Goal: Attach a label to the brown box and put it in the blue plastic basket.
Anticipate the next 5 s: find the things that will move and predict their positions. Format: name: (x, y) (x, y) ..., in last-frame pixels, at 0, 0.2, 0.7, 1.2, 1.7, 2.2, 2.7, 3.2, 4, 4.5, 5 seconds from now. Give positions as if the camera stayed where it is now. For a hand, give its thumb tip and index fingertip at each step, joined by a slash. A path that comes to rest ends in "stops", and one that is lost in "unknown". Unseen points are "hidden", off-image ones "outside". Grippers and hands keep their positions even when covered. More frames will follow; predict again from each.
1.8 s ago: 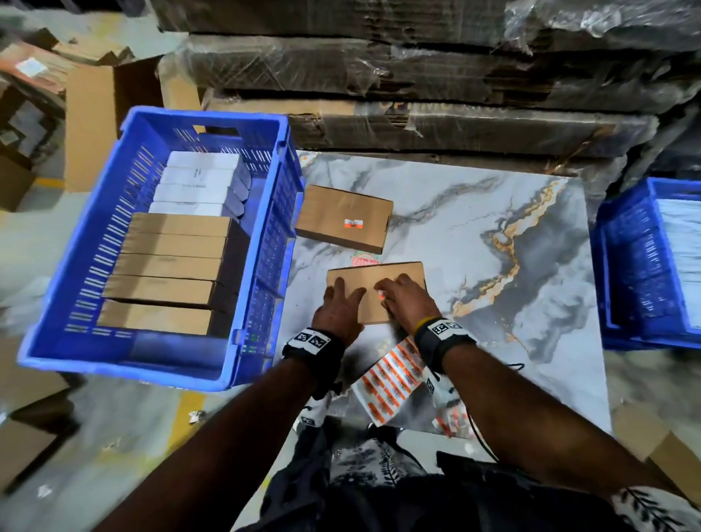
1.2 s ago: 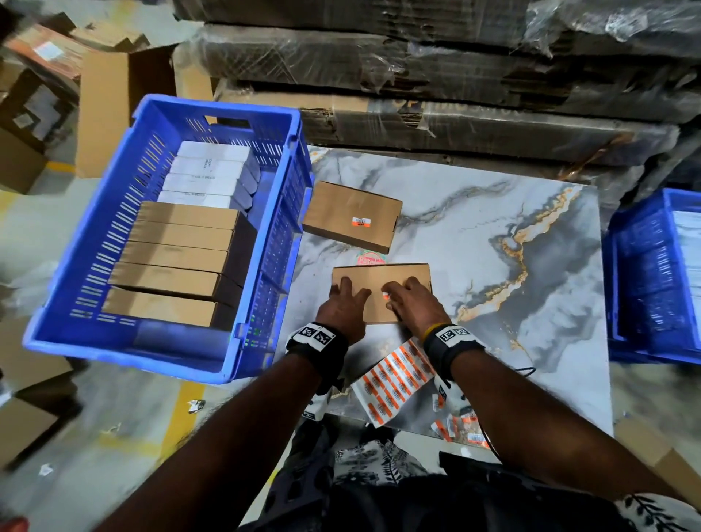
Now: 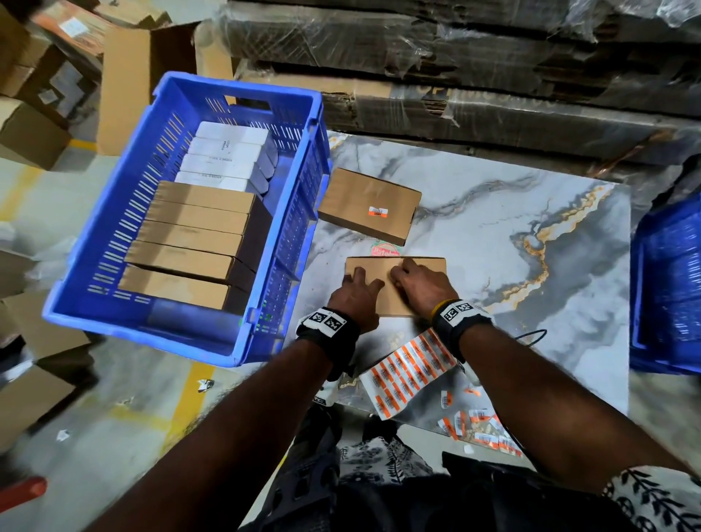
strip of orange and white labels: (409, 372) (409, 372) (409, 372) (409, 372) (417, 377) (432, 371) (457, 331) (449, 304) (424, 302) (422, 311) (424, 313)
small orange and white sticker: (394, 281) (396, 282) (461, 346) (476, 390) (476, 391) hidden hidden hidden hidden hidden hidden
left hand: (375, 315)/(379, 279) (375, 315)/(379, 280) (378, 314)/(379, 280) (380, 319)/(381, 297) (393, 378)/(392, 352) (412, 355)/(436, 332) (428, 331)/(431, 292) (435, 320)/(446, 309) (438, 287)/(442, 286) (442, 293)/(416, 289) (450, 307)/(430, 308)
right hand: (398, 287)/(396, 273) (404, 285)/(402, 277) (466, 344)/(468, 349) (485, 391)/(487, 394) (485, 392)/(491, 385) (439, 350)/(435, 358) (469, 311)/(493, 288) (479, 270)/(499, 259) (445, 295)/(451, 279) (447, 303)/(449, 297) (467, 307)/(462, 307)

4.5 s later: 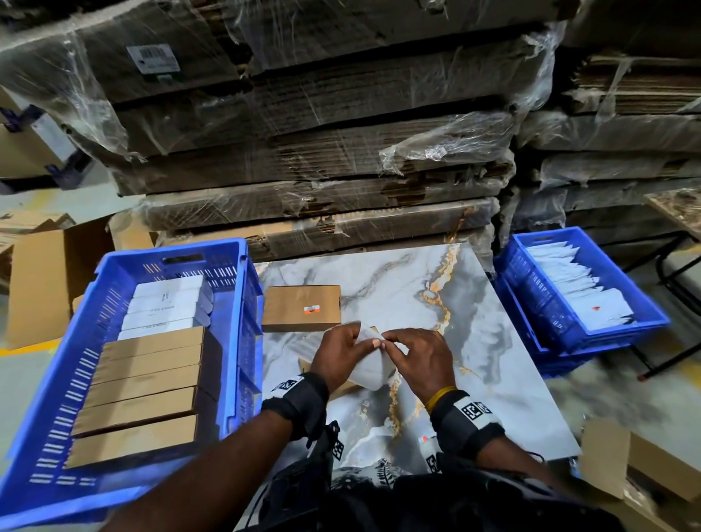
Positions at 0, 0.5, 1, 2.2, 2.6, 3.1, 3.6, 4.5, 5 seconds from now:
flat brown cardboard box: (340, 376) (340, 376) (340, 376) (340, 376) (340, 376) (340, 376) (340, 376) (341, 358) (319, 305)
strip of orange and white labels: (370, 359) (373, 362) (423, 334) (421, 352) stops
small orange and white barcode label: hidden (392, 345) (460, 317) (353, 349) (346, 354) (341, 357) (340, 360) (340, 356) (306, 307)
left hand: (378, 337)/(360, 346) (387, 346)/(375, 354) (426, 327)/(409, 308) (354, 348)/(359, 363) (344, 357)/(342, 365) (337, 359)/(336, 371) (341, 357)/(323, 372) (319, 357)/(287, 346) (286, 302)/(254, 266)
right hand: (384, 343)/(384, 339) (398, 342)/(396, 344) (470, 319)/(467, 319) (357, 359)/(355, 364) (352, 353)/(351, 352) (343, 352)/(348, 357) (341, 353)/(352, 353) (368, 348)/(379, 335) (352, 287)/(362, 266)

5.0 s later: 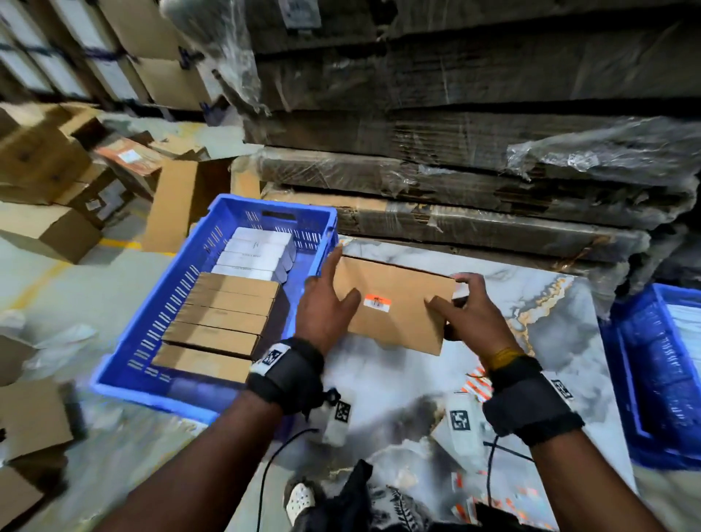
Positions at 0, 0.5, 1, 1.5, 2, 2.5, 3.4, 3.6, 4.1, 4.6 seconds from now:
flat brown cardboard box: (390, 305) (201, 349) (177, 366) (186, 375) (193, 385) (192, 390) stops
flat brown cardboard box: (374, 294) (374, 294) (374, 294) (374, 294) (374, 294) (374, 294) (368, 291) (370, 290) (374, 311) (378, 333)
small orange and white barcode label: (377, 303) (189, 352) (172, 371) hidden hidden hidden hidden hidden hidden hidden
small orange and white sticker: (382, 299) (382, 299) (382, 299) (382, 299) (382, 299) (382, 299) (382, 299) (383, 298) (379, 326) (377, 344)
left hand: (358, 292)/(338, 246) (166, 340)/(163, 299) (147, 352)/(154, 316) (147, 379)/(164, 355) (160, 359)/(162, 362) (194, 351)/(192, 338) (366, 313)/(361, 302) (374, 320)/(360, 309) (372, 339)/(367, 333) (365, 348)/(358, 329)
right hand: (431, 298)/(449, 278) (237, 337)/(254, 309) (213, 364)/(225, 330) (218, 399)/(224, 360) (227, 386)/(229, 369) (239, 309)/(242, 311) (383, 319)/(390, 275) (382, 324)/(389, 274) (364, 351)/(399, 316) (375, 353)/(379, 341)

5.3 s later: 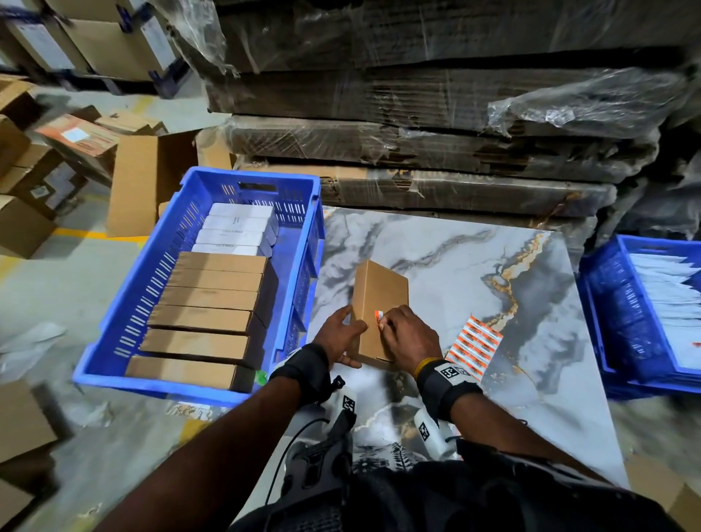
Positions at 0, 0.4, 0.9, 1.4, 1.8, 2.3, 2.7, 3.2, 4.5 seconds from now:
flat brown cardboard box: (379, 312) (381, 321) (375, 333) stops
strip of orange and white labels: (472, 350) (472, 350) (472, 350) (472, 350) (472, 350) (472, 350) (485, 362) (482, 350) (468, 346)
small orange and white sticker: (380, 317) (383, 323) (400, 329) (459, 369) hidden hidden hidden hidden hidden
left hand: (366, 325)/(355, 308) (367, 330)/(354, 309) (361, 337)/(352, 323) (354, 347)/(340, 337) (365, 350)/(344, 338) (392, 341)/(383, 320) (454, 367)/(447, 357) (449, 384)/(455, 375) (472, 326)/(473, 331)
right hand: (384, 320)/(387, 324) (392, 317)/(394, 324) (405, 323)/(405, 328) (461, 372)/(457, 374) (524, 398)/(517, 393) (509, 417)/(505, 410) (504, 415)/(503, 415) (479, 381)/(481, 363) (480, 328)/(472, 321)

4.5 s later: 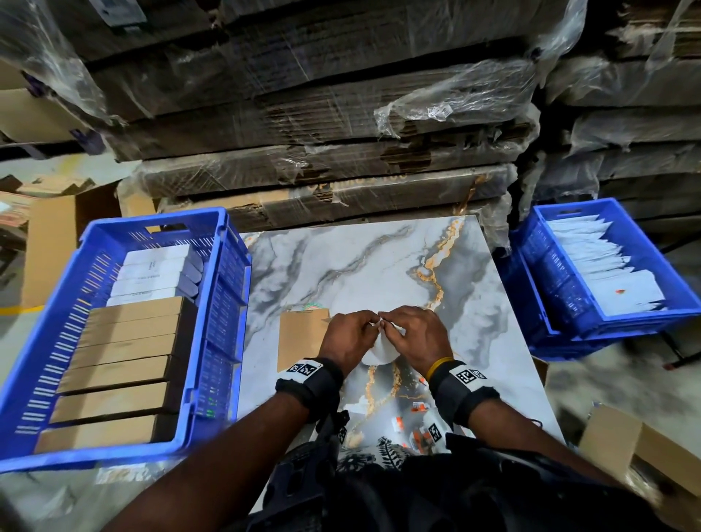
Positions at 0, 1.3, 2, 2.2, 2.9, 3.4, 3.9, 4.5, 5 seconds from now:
strip of orange and white labels: (380, 342) (390, 337) (374, 312) stops
small orange and white barcode label: hidden (420, 297) (307, 353) (294, 354) (298, 365) (299, 341) (302, 346) stops
left hand: (379, 323)/(383, 327) (377, 338)/(371, 326) (304, 351)/(309, 360) (290, 350)/(292, 359) (294, 368)/(294, 367) (290, 350)/(286, 356) (293, 346)/(292, 350) (292, 352)/(294, 359) (296, 352)/(295, 362)
right hand: (386, 322)/(381, 317) (421, 299)/(416, 298) (311, 348)/(305, 346) (311, 351)/(306, 338) (298, 355)/(297, 353) (308, 339)/(309, 344) (304, 347)/(307, 354) (310, 349)/(308, 352) (306, 345)/(311, 355)

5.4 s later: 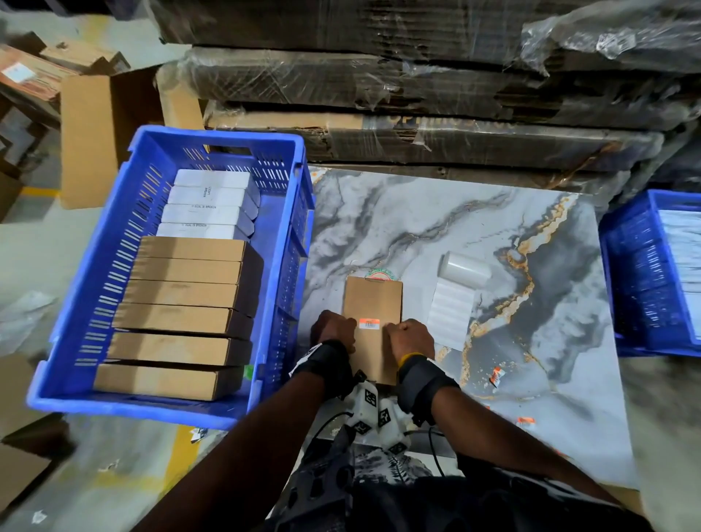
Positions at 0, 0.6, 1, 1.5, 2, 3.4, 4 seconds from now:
flat brown cardboard box: (371, 328) (376, 318) (377, 270) (237, 264) (224, 308) (252, 324) (237, 349)
small orange and white barcode label: (369, 324) (372, 314) (371, 267) (217, 265) hidden hidden hidden
left hand: (348, 322)/(343, 326) (370, 326)/(345, 319) (367, 269)/(340, 272) (207, 279)/(202, 273) (128, 296)/(139, 294) (148, 318)/(162, 319) (178, 318)/(188, 317)
right hand: (389, 323)/(392, 332) (394, 325)/(410, 319) (403, 275)/(422, 258) (257, 276)/(266, 226) (193, 301)/(206, 236) (214, 367)/(239, 295) (216, 333)/(221, 322)

